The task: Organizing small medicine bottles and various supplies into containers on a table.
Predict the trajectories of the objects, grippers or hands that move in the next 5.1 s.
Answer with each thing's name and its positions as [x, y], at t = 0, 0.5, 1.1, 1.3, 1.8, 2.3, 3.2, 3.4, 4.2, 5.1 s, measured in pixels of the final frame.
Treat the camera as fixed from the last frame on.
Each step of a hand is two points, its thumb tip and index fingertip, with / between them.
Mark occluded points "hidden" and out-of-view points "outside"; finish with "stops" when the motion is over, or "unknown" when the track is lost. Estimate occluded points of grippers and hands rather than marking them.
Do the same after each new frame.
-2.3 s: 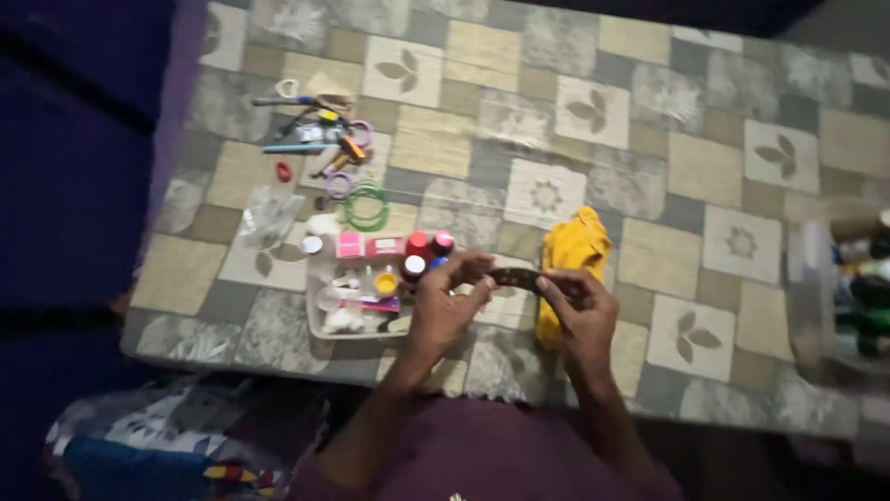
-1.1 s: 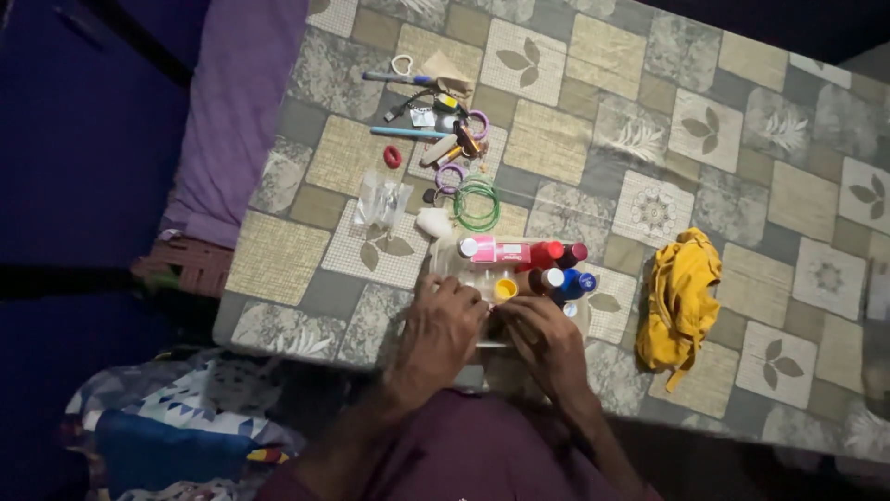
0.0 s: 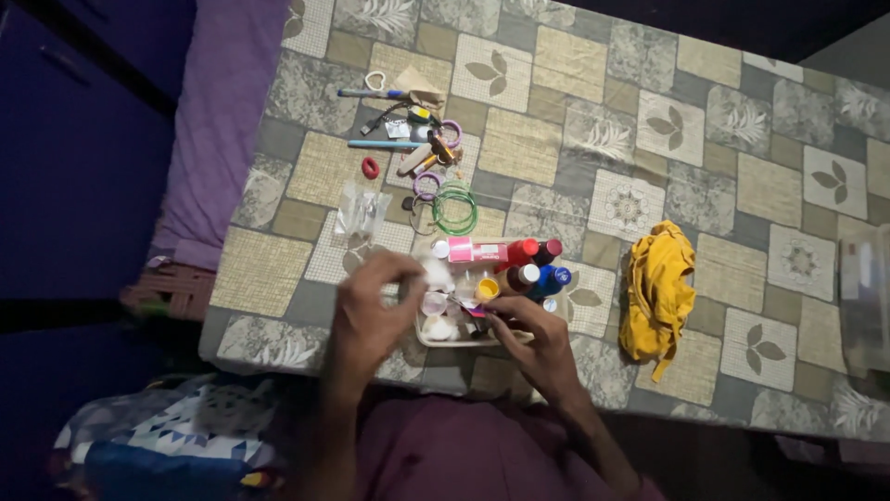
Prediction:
white cotton wad: [435, 274] [448, 286] [463, 300] stops
small silver blister pack: [398, 129] [398, 129] [398, 129] [398, 129] [399, 136] [401, 142] [528, 275] [533, 289] [510, 288] [493, 302]
left hand: [413, 277]/[407, 266] [457, 317]/[468, 304] [396, 187]/[392, 187] [388, 134]/[389, 133] [389, 124]/[392, 115] [391, 151]/[389, 139] [517, 287]/[518, 266] [520, 293]/[526, 277] [511, 299]/[509, 277] [491, 295]/[489, 282]
right hand: [491, 322]/[489, 306] [485, 333]/[480, 313] [485, 332]/[481, 316] [488, 331]/[484, 316] [507, 330]/[504, 316] [507, 331]/[504, 318] [551, 284]/[538, 269] [543, 296]/[544, 284] [524, 298]/[530, 273] [506, 307]/[503, 291]

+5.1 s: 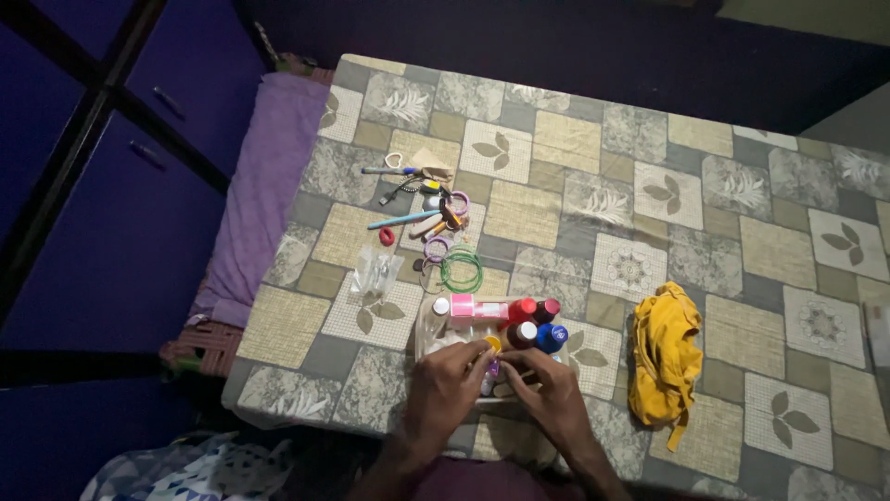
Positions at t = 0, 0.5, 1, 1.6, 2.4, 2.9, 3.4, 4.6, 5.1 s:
small silver blister pack: [494, 365] [488, 393] stops
beige bandage strip: [431, 163] [431, 163] [427, 134] [530, 277] [507, 332] [514, 328] [490, 336] [540, 352] [555, 358]
left hand: [488, 356]/[486, 344] [410, 205]/[405, 199] [425, 133]/[423, 136] [520, 287]/[512, 267] [477, 323]/[489, 310] [488, 341]/[490, 327] [437, 290]/[436, 295] [519, 351]/[524, 341] [547, 371]/[538, 363]
right hand: [506, 370]/[503, 354] [496, 379]/[493, 365] [513, 379]/[510, 368] [532, 296]/[537, 275] [515, 349]/[522, 306] [541, 326]/[539, 323] [527, 343]/[522, 338] [528, 363]/[544, 364] [551, 365]/[566, 344]

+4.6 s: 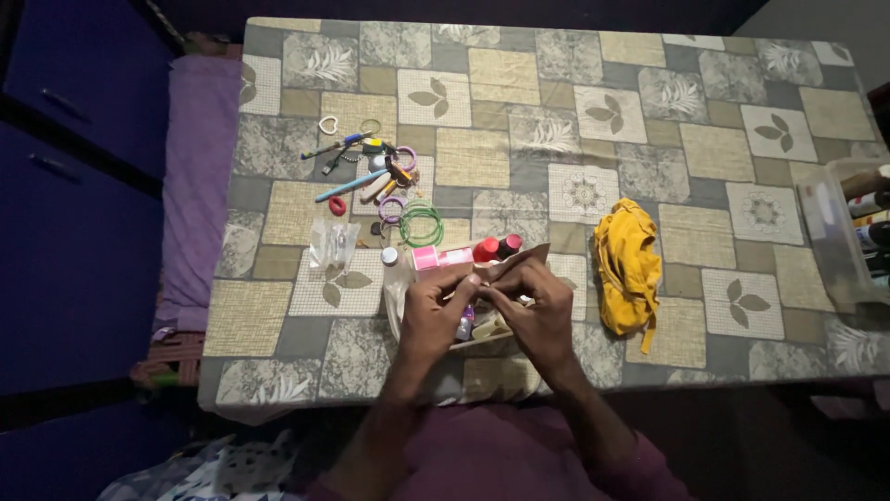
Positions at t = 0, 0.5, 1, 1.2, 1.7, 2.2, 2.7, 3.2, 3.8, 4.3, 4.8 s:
beige bandage strip: [489, 274] [500, 275] [501, 286] [498, 297] [497, 334] [499, 333] [474, 295] [460, 298] [405, 311] [399, 298] [407, 294]
left hand: [475, 281]/[480, 272] [502, 293]/[492, 287] [498, 289]/[493, 276] [496, 300]/[484, 295] [488, 338]/[481, 326] [492, 343]/[489, 307] [478, 304]/[462, 281] [458, 326]/[450, 292] [401, 309]/[414, 317] [381, 292]/[397, 277] [409, 312]/[412, 290]
right hand: [484, 290]/[499, 287] [506, 287]/[516, 264] [509, 298]/[510, 280] [513, 313]/[507, 292] [514, 339]/[511, 320] [513, 328]/[511, 321] [495, 310]/[490, 287] [477, 319]/[473, 299] [455, 336]/[444, 324] [479, 325]/[471, 311] [473, 328]/[464, 316]

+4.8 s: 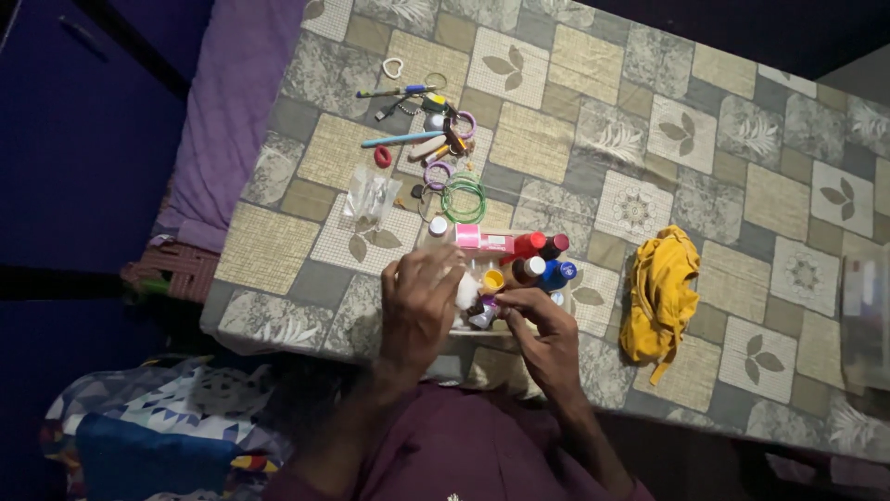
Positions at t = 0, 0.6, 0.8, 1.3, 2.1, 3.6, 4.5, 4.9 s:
left hand: [451, 283]/[460, 261] [395, 181]/[390, 176] [412, 157]/[409, 144] [459, 153]/[456, 131] [412, 119]/[407, 109] [473, 296]/[494, 256] [478, 298]/[487, 263] [482, 298]/[486, 260]
right hand: [507, 312]/[501, 299] [495, 319]/[486, 306] [492, 323]/[482, 312] [493, 321]/[484, 309] [490, 321]/[482, 307] [496, 308]/[505, 279] [489, 313]/[493, 288] [489, 313]/[495, 286]

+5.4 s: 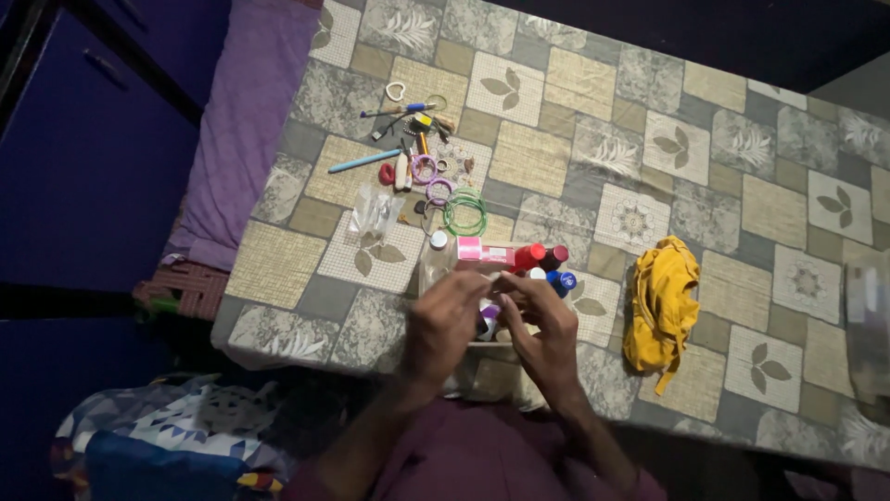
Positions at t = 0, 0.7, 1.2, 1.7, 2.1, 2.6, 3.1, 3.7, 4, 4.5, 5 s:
small silvery cup: [489, 283] [361, 248] hidden hidden hidden hidden hidden [370, 235] [370, 235] hidden hidden
left hand: [482, 290]/[485, 282] [356, 252]/[352, 245] [421, 214]/[415, 196] [412, 203]/[424, 197] [434, 216]/[437, 216] [411, 202]/[423, 190] [438, 166]/[414, 119] [347, 185]/[333, 157] [292, 184]/[282, 167] [562, 231]/[545, 227] outside
right hand: [502, 301]/[504, 272] [476, 300]/[467, 288] [465, 316]/[457, 303] [469, 322]/[463, 311] [475, 323]/[469, 312] [476, 325]/[471, 312] [481, 316]/[477, 309] [504, 329]/[495, 316] [524, 340]/[522, 326] [763, 356]/[759, 341] outside

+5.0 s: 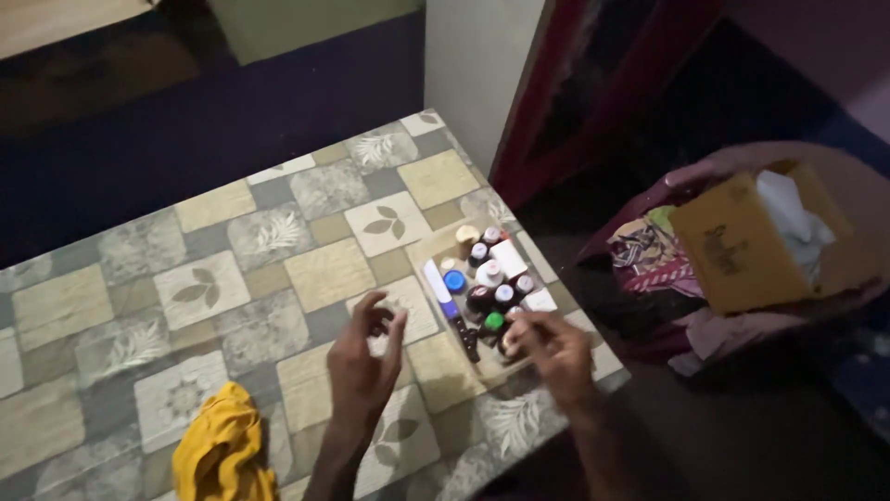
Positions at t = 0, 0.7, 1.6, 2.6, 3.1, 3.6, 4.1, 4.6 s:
white and blue sachet: hidden hidden hidden [369, 421] [330, 443] [327, 466] [329, 462] [313, 439]
left hand: [402, 319]/[382, 295] [485, 234]/[488, 225] [465, 254]/[464, 238] [364, 425]/[366, 420] [327, 466]/[330, 453] [307, 478]/[291, 455] [318, 465]/[314, 439] [287, 454]/[309, 449]
right hand: [519, 328]/[512, 319] [507, 229]/[509, 223] [502, 225]/[511, 220] [395, 439]/[390, 417] [353, 471]/[346, 456] [352, 467]/[355, 437] [332, 455]/[333, 443] [326, 423]/[338, 387]

